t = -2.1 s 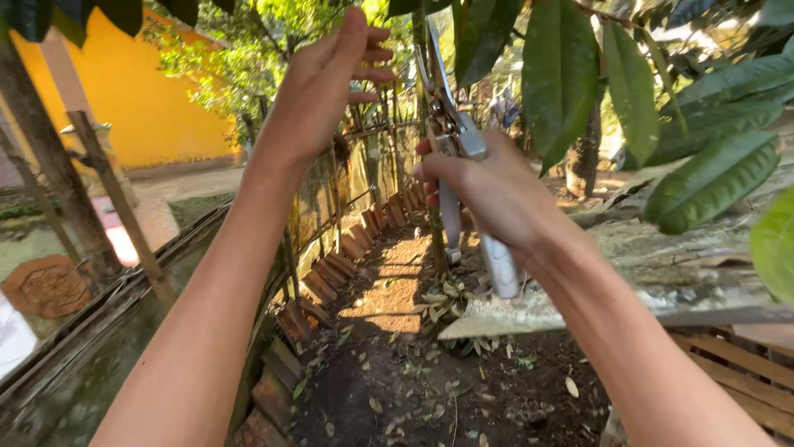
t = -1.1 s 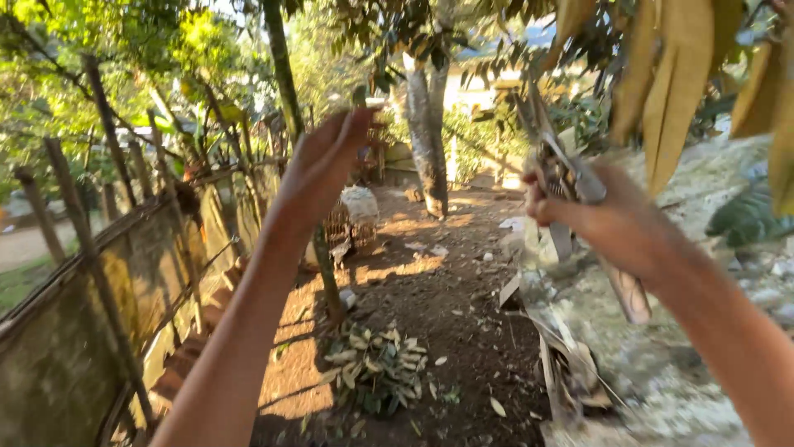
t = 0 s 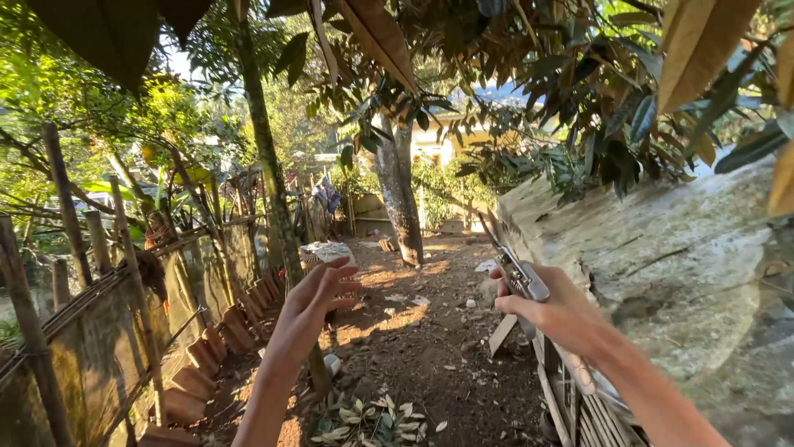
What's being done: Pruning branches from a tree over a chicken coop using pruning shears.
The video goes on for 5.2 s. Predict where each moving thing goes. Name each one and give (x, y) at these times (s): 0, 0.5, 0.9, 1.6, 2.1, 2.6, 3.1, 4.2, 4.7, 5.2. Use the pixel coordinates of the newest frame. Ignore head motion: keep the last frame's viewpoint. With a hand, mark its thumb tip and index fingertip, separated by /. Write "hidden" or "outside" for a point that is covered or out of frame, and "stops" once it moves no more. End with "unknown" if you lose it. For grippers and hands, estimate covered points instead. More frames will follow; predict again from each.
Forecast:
silver pruning shears: (522, 283) (487, 220) (475, 194) (440, 201) (400, 189) (398, 189) (406, 170) (399, 154) (394, 143) (392, 132)
left hand: (331, 274)/(347, 258) (357, 253)/(349, 247) (343, 202)/(343, 201) (319, 187)/(324, 179) (286, 179)/(295, 173) (289, 192)/(297, 187) (299, 167)/(303, 166) (314, 123)/(318, 121) (330, 103)/(331, 101) (362, 104)/(353, 98)
right hand: (499, 304)/(494, 285) (470, 241)/(470, 241) (454, 214)/(456, 208) (419, 219)/(426, 213) (383, 202)/(388, 193) (382, 201)/(389, 193) (394, 183)/(398, 176) (388, 166)/(394, 160) (385, 155)/(391, 146) (384, 145)/(390, 138)

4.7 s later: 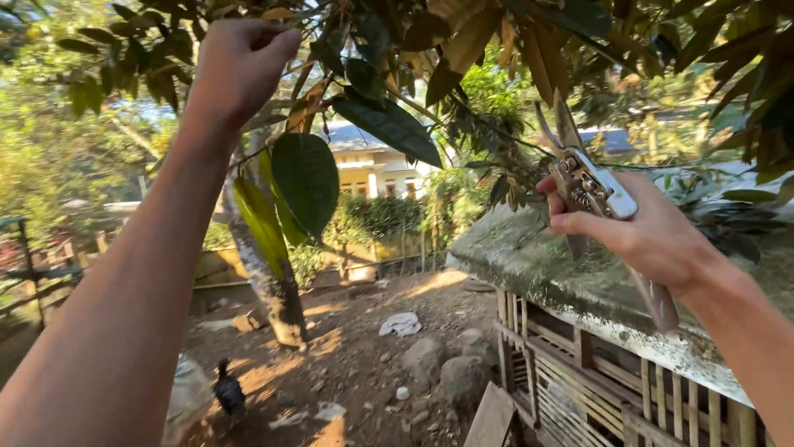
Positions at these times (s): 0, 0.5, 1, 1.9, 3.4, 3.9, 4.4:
silver pruning shears: (597, 190) (536, 152) (524, 139) (547, 118) (517, 104) (500, 75) (499, 51)
leafy branch with glossy green leaves: (316, 112) (316, 112) (367, 110) (409, 105) (439, 163) stops
left hand: (292, 36)/(284, 35) (369, 70)/(327, 53) (385, 88)/(362, 78) (410, 51)/(404, 57) (438, 129)/(438, 143) (449, 122)/(441, 138) (452, 123)/(447, 134)
right hand: (560, 230)/(549, 199) (507, 191)/(504, 170) (500, 174)/(492, 156) (524, 156)/(519, 142) (499, 138)/(497, 128) (486, 105)/(494, 107) (485, 84)/(505, 91)

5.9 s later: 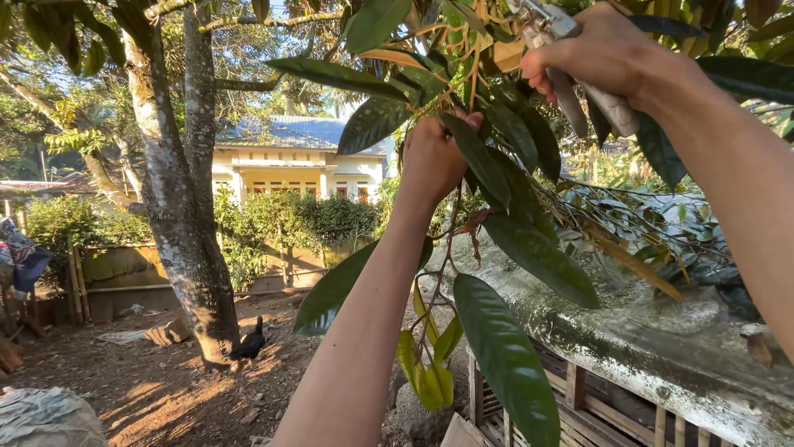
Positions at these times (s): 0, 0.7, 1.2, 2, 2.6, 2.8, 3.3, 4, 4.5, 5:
silver pruning shears: (552, 31) (523, 33) (536, 24) (637, 225) outside outside outside hidden hidden hidden
leafy branch with glossy green leaves: (465, 155) (468, 155) (474, 150) (484, 311) (546, 437) outside outside hidden hidden hidden
left hand: (478, 114)/(468, 135) (480, 119)/(471, 128) (481, 112)/(473, 124) (492, 259)/(490, 278) (541, 374)/(528, 394) (538, 414)/(524, 426) outside outside outside outside
right hand: (531, 71)/(538, 81) (509, 75)/(531, 76) (510, 53)/(532, 60) (608, 255)/(599, 256) (763, 438)/(741, 402) outside outside unknown

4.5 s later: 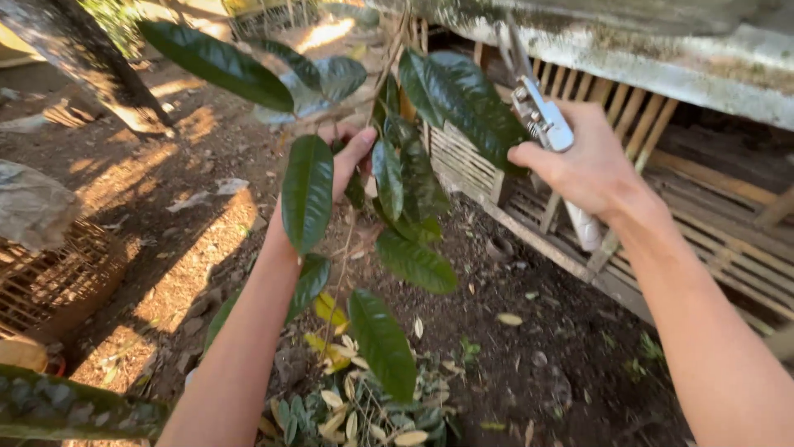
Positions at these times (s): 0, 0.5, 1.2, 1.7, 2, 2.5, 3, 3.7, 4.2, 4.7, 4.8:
silver pruning shears: (543, 120) (554, 149) (484, 184) (464, 249) (462, 253) (462, 257) (474, 255) (569, 171) (623, 156) (645, 163) (656, 162)
leafy branch with glossy green leaves: (366, 168) (351, 197) (328, 226) (339, 265) (350, 269) (365, 300) (373, 334) hidden hidden hidden hidden
left hand: (370, 131)/(368, 155) (369, 149)/(365, 167) (350, 205)/(343, 214) (348, 245)/(345, 255) (356, 260)/(352, 268) (362, 292)/(358, 294) (376, 244)/(371, 257) (389, 138)/(403, 132) (365, 119)/(382, 103) (360, 127)/(382, 119) (367, 129)/(386, 125)
right hand: (518, 160)/(537, 158) (522, 180)/(520, 150) (457, 212)/(455, 193) (445, 264)/(446, 250) (445, 267)/(445, 255) (448, 269)/(449, 258) (458, 266)/(457, 254) (529, 193)/(534, 172) (565, 183)/(568, 150) (586, 194)/(585, 157) (595, 193)/(594, 156)

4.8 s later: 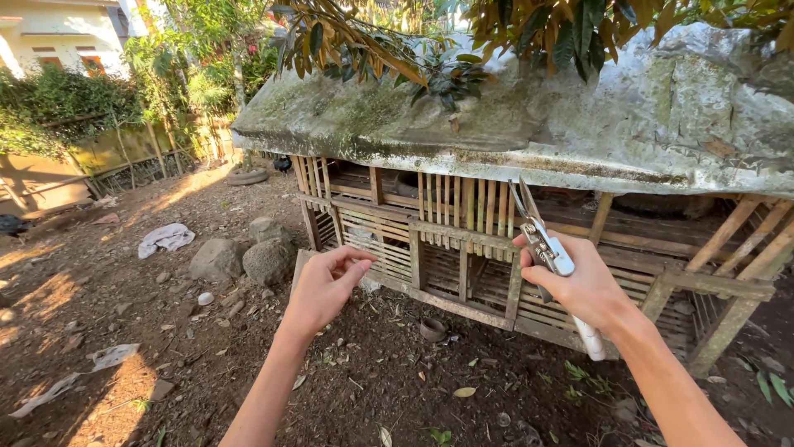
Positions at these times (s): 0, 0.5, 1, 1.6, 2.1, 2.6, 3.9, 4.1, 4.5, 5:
silver pruning shears: (548, 250) (555, 206) (551, 164) (512, 137) (447, 106) (391, 91) (360, 61) (365, 59) (372, 54) (373, 54)
left hand: (364, 266)/(373, 259) (395, 230)/(395, 203) (407, 160)/(406, 154) (376, 114)/(381, 118) (334, 88)/(342, 90) (301, 84)/(309, 86) (294, 48)/(303, 48) (296, 48)/(307, 48) (309, 27)/(321, 25) (321, 10)/(327, 8)
right hand: (527, 273)/(516, 252) (538, 224)/(528, 210) (534, 184)/(527, 175) (499, 152)/(491, 143) (435, 119)/(432, 113) (384, 102)/(384, 101) (353, 72)/(355, 69) (358, 70)/(360, 69) (364, 63)/(368, 60) (364, 64)/(369, 62)

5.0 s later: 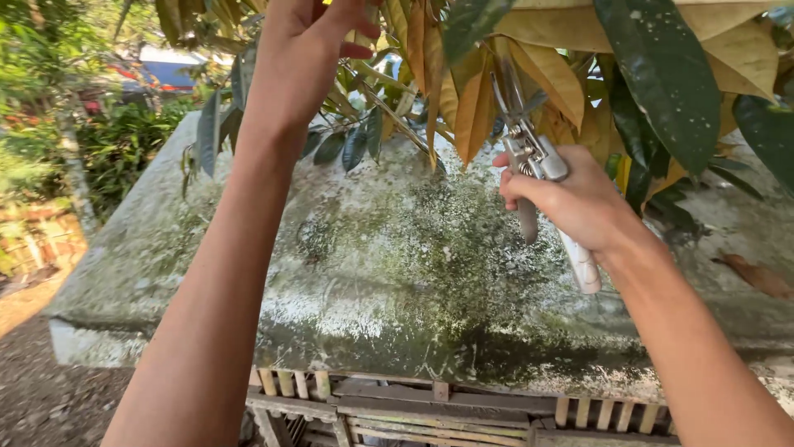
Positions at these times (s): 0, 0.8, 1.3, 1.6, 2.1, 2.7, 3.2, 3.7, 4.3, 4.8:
silver pruning shears: (535, 155) (501, 159) (495, 160) (493, 144) (491, 123) (490, 59) outside outside outside outside
left hand: outside (345, 22)/outside outside outside outside outside outside outside outside outside
right hand: (507, 186)/(500, 174) (472, 162)/(471, 161) (470, 174)/(474, 164) (465, 162)/(463, 154) (460, 138)/(461, 148) (453, 69)/(473, 74) (525, 4)/(526, 16) outside outside outside/(531, 0)

